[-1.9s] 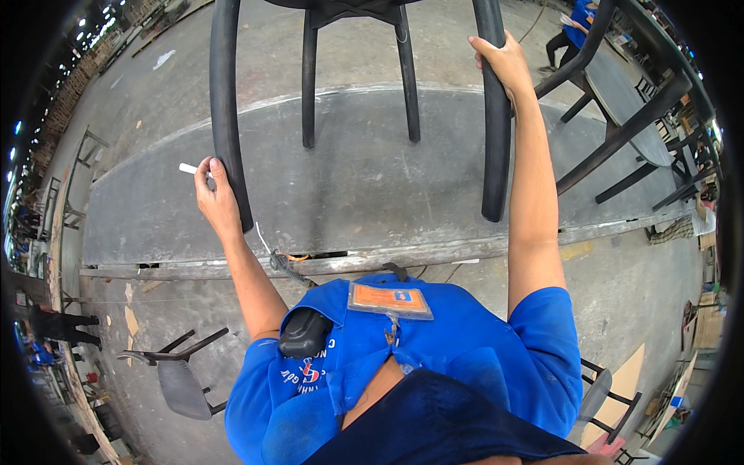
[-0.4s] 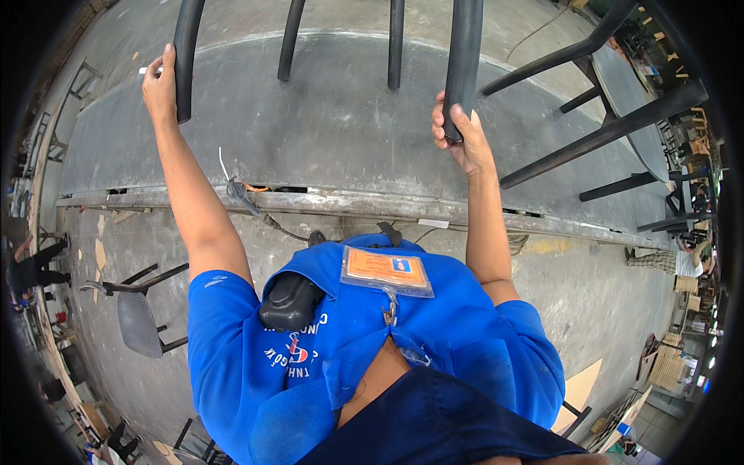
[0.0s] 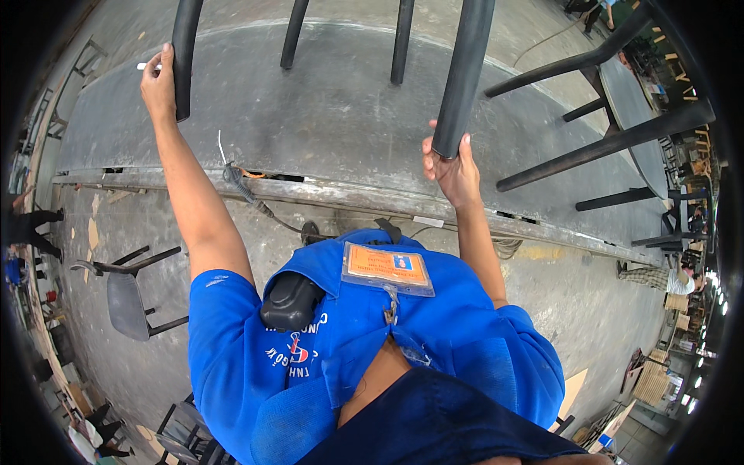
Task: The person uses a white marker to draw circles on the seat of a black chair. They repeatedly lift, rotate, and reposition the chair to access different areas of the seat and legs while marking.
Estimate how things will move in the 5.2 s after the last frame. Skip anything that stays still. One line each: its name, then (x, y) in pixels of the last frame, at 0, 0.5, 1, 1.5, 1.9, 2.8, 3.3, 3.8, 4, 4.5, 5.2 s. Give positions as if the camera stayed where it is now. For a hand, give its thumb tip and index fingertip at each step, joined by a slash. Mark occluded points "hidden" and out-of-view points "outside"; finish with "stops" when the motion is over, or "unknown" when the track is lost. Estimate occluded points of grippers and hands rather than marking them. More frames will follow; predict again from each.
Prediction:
black wooden chair: (468, 58) (464, 45) (449, 15) (436, 2) outside outside outside outside outside (219, 2) outside
white marker: (144, 66) (145, 49) (154, 27) (144, 70) (142, 83) (106, 125) (290, 79) (202, 168) (162, 217) (151, 234) (153, 110)
left hand: (170, 45)/(167, 56) (174, 28)/(166, 40) (189, 7)/(176, 18) (175, 57)/(166, 59) (172, 72)/(163, 71) (130, 109)/(123, 104) (330, 84)/(312, 63) (297, 167)/(220, 147) (240, 198)/(174, 195) (182, 235)/(159, 223) (166, 117)/(170, 108)
right hand: (471, 132)/(431, 124) (479, 108)/(453, 97) (477, 95)/(485, 86) (444, 105)/(483, 103) (424, 144)/(466, 146) (406, 112)/(419, 94) (379, 134)/(392, 122) (282, 247)/(265, 198) (310, 136)/(317, 98) (341, 46)/(342, 41) (461, 63)/(465, 65)

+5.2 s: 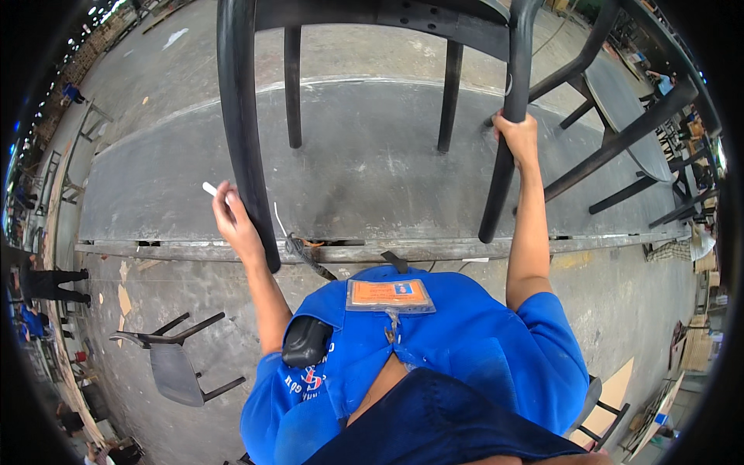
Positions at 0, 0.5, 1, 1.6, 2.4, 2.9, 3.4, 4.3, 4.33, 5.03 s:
black wooden chair: (378, 14) (377, 10) (380, 11) (363, 16) outside outside outside (406, 13) (449, 35) (451, 100)
white marker: (213, 191) (193, 163) (187, 161) (183, 172) (200, 202) (208, 210) (198, 208) (187, 198) (186, 197) (169, 171)
left hand: (231, 198)/(229, 187) (225, 151)/(203, 150) (231, 146)/(199, 145) (210, 154)/(191, 159) (218, 198)/(209, 192) (219, 210)/(217, 201) (214, 203)/(205, 196) (205, 190)/(196, 186) (205, 188)/(195, 185) (191, 158)/(180, 160)
right hand: (496, 120)/(498, 120) (479, 96)/(489, 92) (473, 86)/(481, 79) (463, 84)/(472, 78) (469, 135)/(481, 126) (464, 149)/(478, 139) (466, 153)/(476, 147) (461, 147)/(470, 144) (461, 146)/(469, 143) (451, 122)/(459, 119)

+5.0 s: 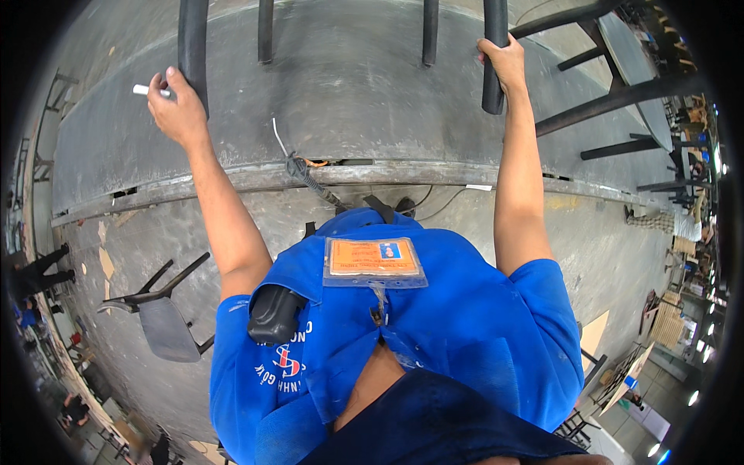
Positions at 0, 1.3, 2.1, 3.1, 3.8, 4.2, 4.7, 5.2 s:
black wooden chair: (495, 17) outside outside outside (162, 117) (147, 92) outside hidden
white marker: (146, 91) (303, 168) (374, 112) (228, 175) (127, 78) (122, 92) (117, 109) (105, 139)
left hand: (174, 69)/(159, 77) (315, 163)/(308, 158) (434, 116)/(375, 101) (309, 179)/(245, 174) (146, 59)/(140, 65) (136, 37)/(134, 47) (145, 95)/(126, 96) (155, 116)/(116, 120)
right hand: (479, 41)/(486, 41) (440, 112)/(441, 106) (394, 166)/(393, 153) (387, 56)/(393, 61) outside outside outside outside

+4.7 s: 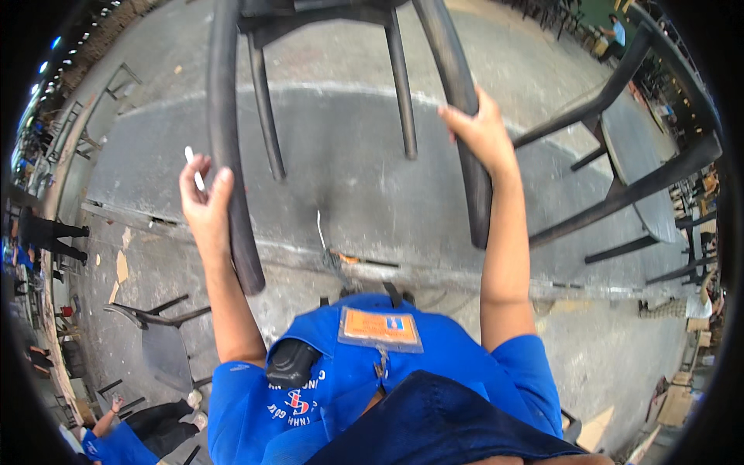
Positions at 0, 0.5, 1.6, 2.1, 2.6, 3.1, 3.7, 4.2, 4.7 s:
black wooden chair: (323, 14) outside (348, 18) (409, 39) (392, 42) (396, 18) (383, 10) (353, 14) (364, 17)
white marker: (194, 169) (180, 198) hidden hidden hidden hidden hidden hidden hidden
left hand: (225, 170)/(204, 157) (234, 197)/(195, 186) unknown
right hand: (441, 112)/(458, 92) (441, 134)/(461, 107) (416, 206)/(439, 170) (413, 237)/(431, 203) (412, 237)/(430, 200) (408, 216)/(427, 178) (408, 215)/(433, 175) (410, 208)/(429, 172) (407, 215)/(428, 177)

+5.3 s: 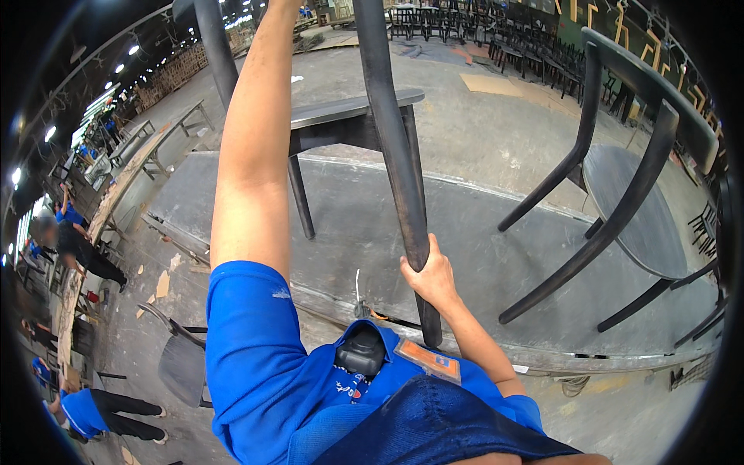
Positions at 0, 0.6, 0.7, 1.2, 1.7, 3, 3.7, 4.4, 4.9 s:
black wooden chair: (343, 119) (361, 117) (363, 120) (356, 110) (344, 104) (343, 109) (342, 107) (303, 109) (297, 113)
white marker: hidden hidden hidden hidden hidden hidden hidden (226, 108) (209, 64)
left hand: outside outside outside outside outside outside (360, 39)/(332, 25) (246, 98)/(225, 95) (229, 44)/(207, 52)
right hand: (404, 260)/(427, 236) (402, 249)/(421, 229) (402, 249)/(422, 227) (398, 243)/(420, 218) (396, 235)/(416, 214) (393, 239)/(414, 216) (390, 233)/(406, 215) (395, 221)/(408, 209) (393, 233)/(406, 218)

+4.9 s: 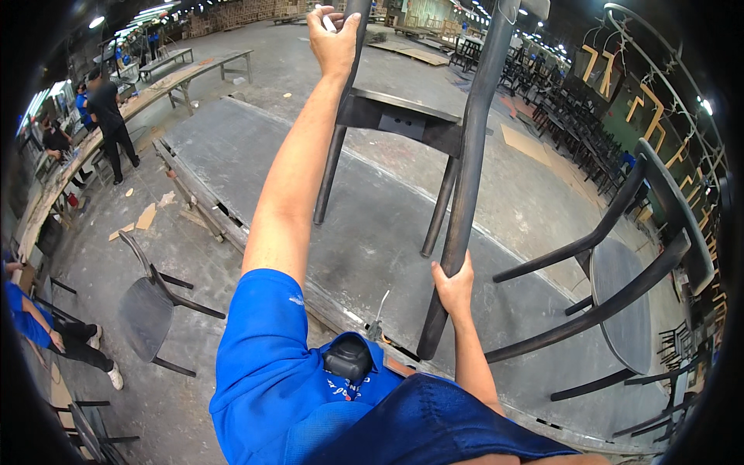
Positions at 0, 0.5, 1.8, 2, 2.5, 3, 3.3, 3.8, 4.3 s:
black wooden chair: (401, 119) (408, 135) (407, 126) (400, 121) (384, 112) (384, 100) (380, 85) (379, 86) (392, 105)
white marker: (328, 22) hidden hidden hidden hidden (322, 12) (299, 97) (275, 169) (244, 121)
left hand: (360, 15)/(331, 9) outside outside outside outside outside (312, 95)/(309, 85) (293, 177)/(282, 156) (254, 114)/(257, 104)
right hand: (434, 264)/(449, 254) (416, 294)/(434, 284) (419, 282)/(437, 267) (421, 278)/(438, 265) (431, 277)/(442, 270) (447, 255)/(456, 247) (457, 219)/(466, 216) (454, 195)/(464, 196) (426, 241)/(441, 236)

